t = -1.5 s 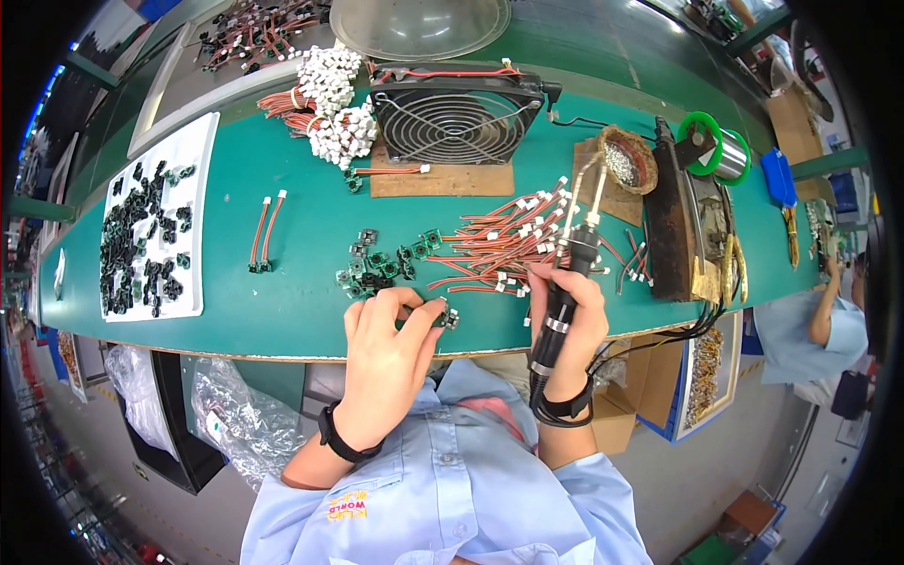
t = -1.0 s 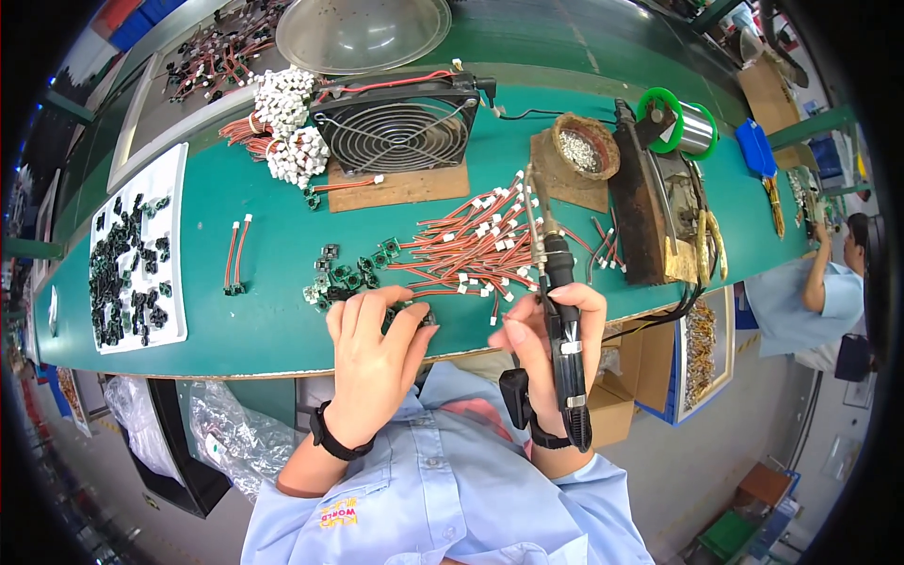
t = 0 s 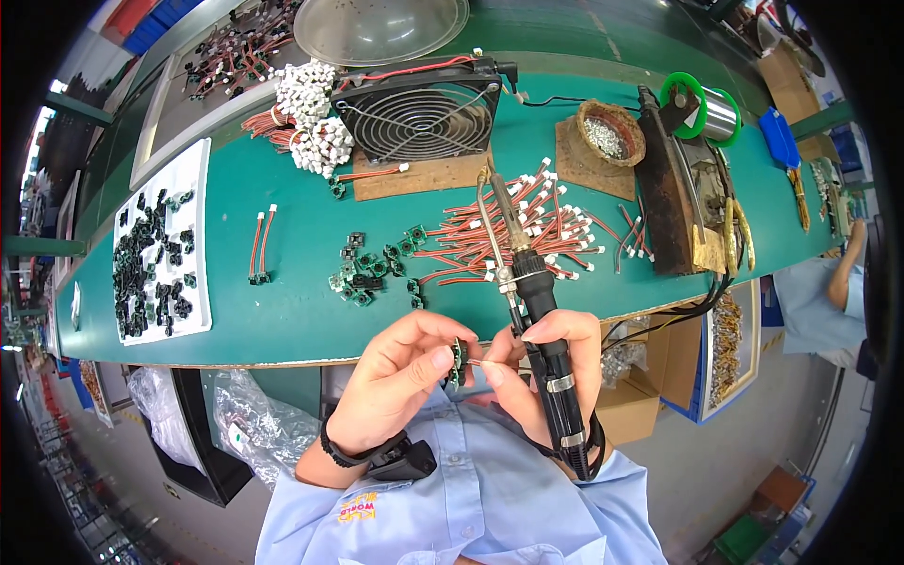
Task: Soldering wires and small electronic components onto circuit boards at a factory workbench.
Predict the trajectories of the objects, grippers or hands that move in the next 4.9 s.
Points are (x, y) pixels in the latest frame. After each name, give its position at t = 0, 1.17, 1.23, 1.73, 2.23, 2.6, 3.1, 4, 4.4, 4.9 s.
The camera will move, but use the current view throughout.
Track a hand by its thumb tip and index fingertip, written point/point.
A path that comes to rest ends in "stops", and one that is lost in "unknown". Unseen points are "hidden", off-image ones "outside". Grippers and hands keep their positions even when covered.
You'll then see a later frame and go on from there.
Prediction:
small green circuit board: (458, 363) (462, 365) (463, 365) (466, 366) (467, 367) (465, 367) (467, 367) (471, 366) (472, 369) (470, 384)
red and black wire with white connector: (479, 363) (479, 370) (480, 371) (484, 369) (487, 371) (486, 373) (483, 372) (491, 370) (491, 372) (490, 379)
right hand: (485, 370)/(530, 330) (477, 380)/(514, 344) (479, 380)/(516, 343) (482, 375)/(524, 341) (485, 379)/(524, 341) (480, 379)/(530, 345) (482, 379)/(519, 341) (488, 373)/(530, 335) stops

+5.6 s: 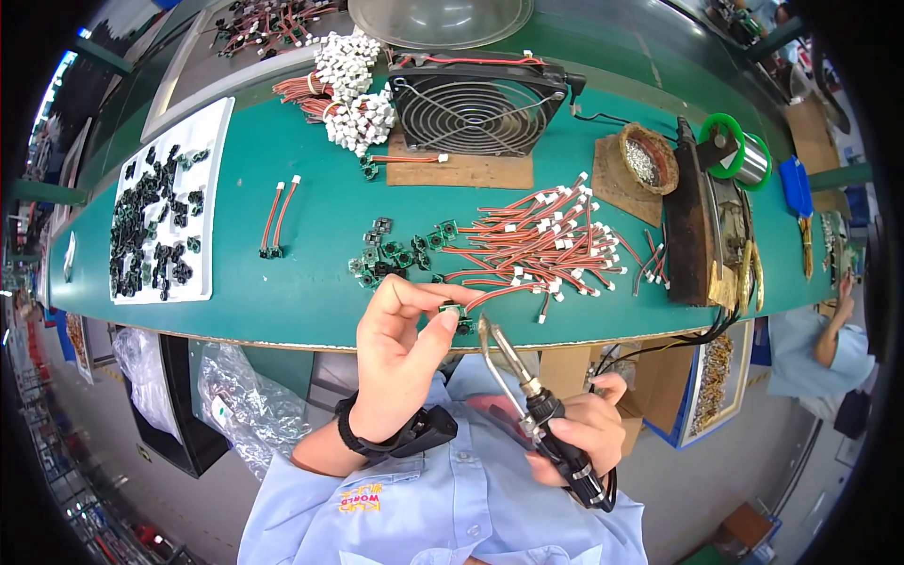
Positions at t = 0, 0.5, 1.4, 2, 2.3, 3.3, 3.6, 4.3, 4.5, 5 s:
black soldering iron with solder feed tube: (545, 415) (538, 413) (534, 417) (536, 419) (543, 420) (650, 291) (639, 345) (517, 264) (518, 261) (539, 305)
small green circuit board: (456, 316) (456, 315) (456, 315) (457, 316) (460, 317) (456, 329) (451, 309) (352, 326) (349, 343) (335, 328)
red and black wire with white connector: (501, 291) (498, 290) (497, 291) (496, 291) (498, 294) (501, 299) (490, 279) (396, 283) (396, 306) (390, 289)
left hand: (453, 317)/(437, 308) (459, 317)/(440, 312) (456, 318)/(440, 315) (459, 320)/(442, 315) (459, 323)/(442, 317) (451, 327)/(434, 326) (435, 304)/(431, 297) (337, 329)/(328, 313) (337, 345)/(322, 319) (329, 335)/(296, 293)
right hand: (518, 454)/(554, 418) (516, 450)/(541, 422) (511, 459)/(542, 424) (513, 455)/(541, 429) (521, 461)/(550, 430) (619, 292)/(653, 258) (593, 377)/(619, 356) (501, 302)/(495, 277) (504, 300)/(498, 276) (519, 338)/(517, 321)

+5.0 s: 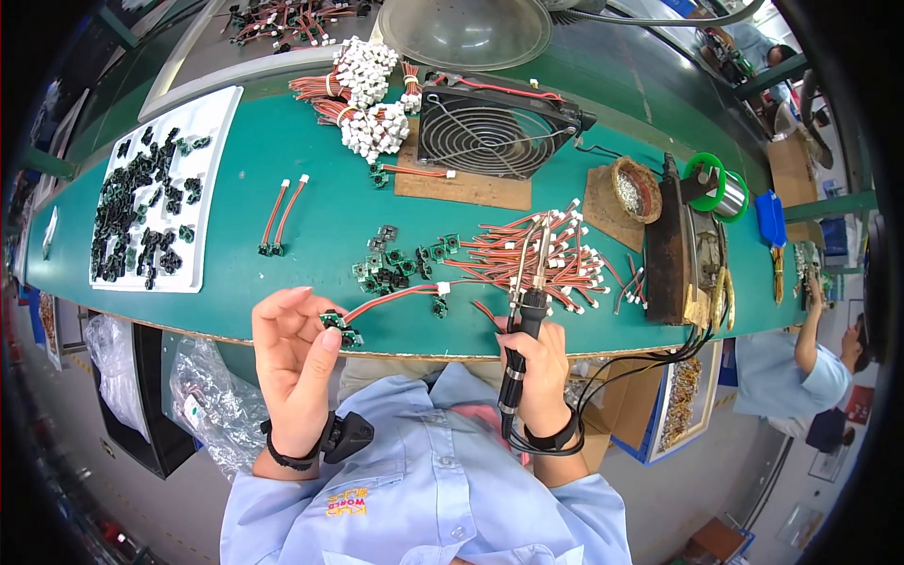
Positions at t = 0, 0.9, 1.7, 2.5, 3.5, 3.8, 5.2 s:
black soldering iron with solder feed tube: (528, 318) (581, 343) (539, 454) (665, 343) (552, 311) (522, 307) (520, 311)
small green circuit board: (340, 329) (373, 336) (475, 461) (446, 356) (446, 367) (439, 362) (449, 363)
red and black wire with white connector: (397, 294) (419, 313) hidden (515, 361) (466, 414) (433, 413) (470, 409)
red and black wire with white connector: (487, 314) (518, 326) (503, 466) hidden (485, 387) (461, 392) (467, 391)
left hand: (333, 335)/(303, 291) (374, 360)/(382, 347) (474, 475)/(481, 471) (439, 355)/(438, 306) (427, 360)/(453, 333) (422, 351)/(449, 325) (431, 359)/(452, 329)
right hand: (507, 348)/(508, 332) (535, 349)/(557, 356) (498, 473)/(522, 486) (591, 394)/(648, 376) (492, 395)/(555, 359) (467, 398)/(518, 361) (464, 397)/(515, 364)

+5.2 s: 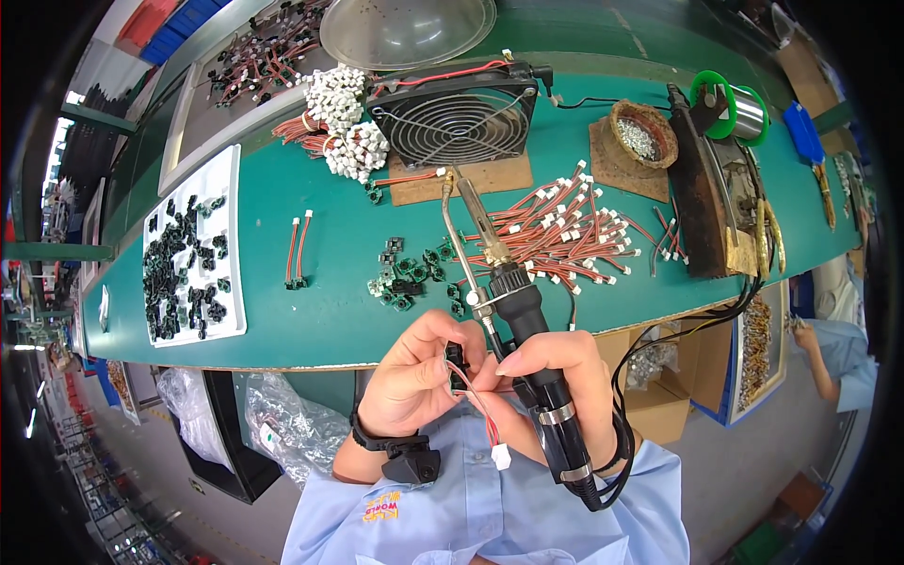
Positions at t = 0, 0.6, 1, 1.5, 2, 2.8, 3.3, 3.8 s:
black soldering iron with solder feed tube: (517, 302) (516, 295) (521, 292) (522, 294) (579, 273) (553, 402) stops
small green circuit board: (455, 366) (460, 364) (460, 363) (470, 369) (476, 349) (438, 311) stops
red and black wire with white connector: (482, 410) (501, 401) (525, 380) (535, 389) (542, 345) (461, 270) stops
red and black wire with white connector: (470, 393) (478, 387) (485, 385) (492, 387) (524, 353) (488, 283) stops
left hand: (435, 364)/(454, 331) (441, 362)/(458, 329) (446, 365)/(461, 341) (463, 371)/(470, 350) (468, 349)/(470, 332) (439, 316)/(421, 311) (437, 320)/(424, 316) (443, 322)/(428, 318)
right hand: (476, 397)/(510, 361) (477, 394)/(514, 347) (487, 392)/(519, 343) (497, 392)/(528, 347) (536, 358)/(571, 316) (539, 446)/(556, 410) stops

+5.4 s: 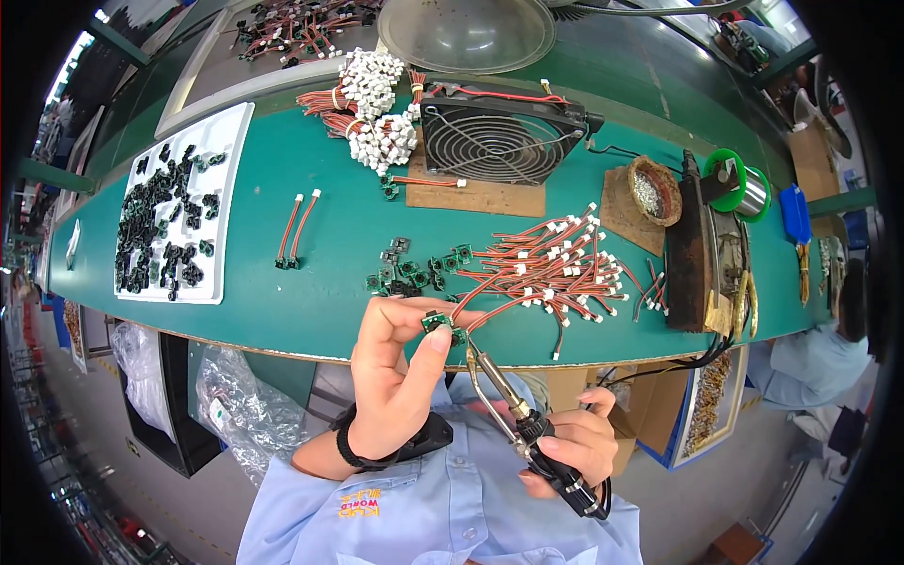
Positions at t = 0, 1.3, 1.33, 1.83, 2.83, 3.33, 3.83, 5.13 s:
black soldering iron with solder feed tube: (535, 434) (540, 436) (539, 436) (544, 441) (703, 370) (693, 348) (694, 352) (532, 328)
small green circuit board: (442, 328) (447, 330) (446, 331) (445, 330) (290, 278) (300, 273) stops
red and black wire with white connector: (476, 290) (484, 292) (484, 292) (483, 290) (327, 252) stops
red and black wire with white connector: (501, 308) (508, 312) (507, 312) (504, 308) (336, 266) stops
left hand: (444, 332)/(428, 326) (445, 335)/(435, 326) (445, 336)/(435, 326) (445, 338)/(436, 330) (258, 259)/(260, 259) (235, 259)/(230, 241) (282, 280)/(279, 262) (473, 345)/(477, 340)
right hand: (513, 468)/(536, 442) (520, 476)/(541, 444) (519, 476)/(540, 444) (523, 480)/(546, 447) (685, 355)/(701, 369) (667, 326)/(698, 350) (670, 335)/(695, 345) (498, 353)/(506, 355)

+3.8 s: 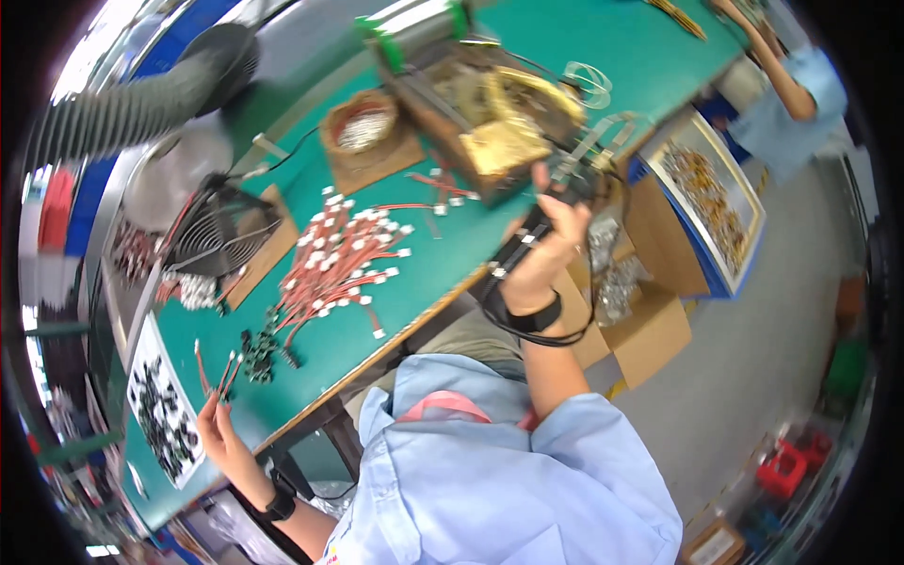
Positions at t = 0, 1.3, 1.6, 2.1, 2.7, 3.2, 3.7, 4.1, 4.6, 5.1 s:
black soldering iron with solder feed tube: (561, 198) (330, 332) (344, 338) (353, 295) (315, 309) (291, 328) (292, 333) (289, 332) (292, 330) (297, 329)
small green circuit board: hidden (276, 361) (276, 361) (279, 356) (281, 402) (269, 419) stops
red and black wire with white connector: hidden (317, 362) (329, 379) (346, 358) (312, 385) (302, 412) (302, 412) (300, 410) (302, 409) (306, 406)
left hand: (216, 409)/(213, 399) (311, 374)/(301, 371) (332, 390)/(321, 387) (295, 365)/(284, 350) (302, 409)/(295, 389) (276, 420)/(284, 401) (274, 421)/(282, 403) (273, 419)/(284, 398) stops
right hand: (522, 207)/(543, 194) (338, 366)/(316, 370) (354, 383)/(331, 383) (360, 360)/(352, 333) (329, 392)/(319, 350) (310, 419)/(291, 377) (310, 423)/(290, 387) (306, 421)/(287, 383) (309, 421)/(289, 383) (313, 417)/(293, 381)

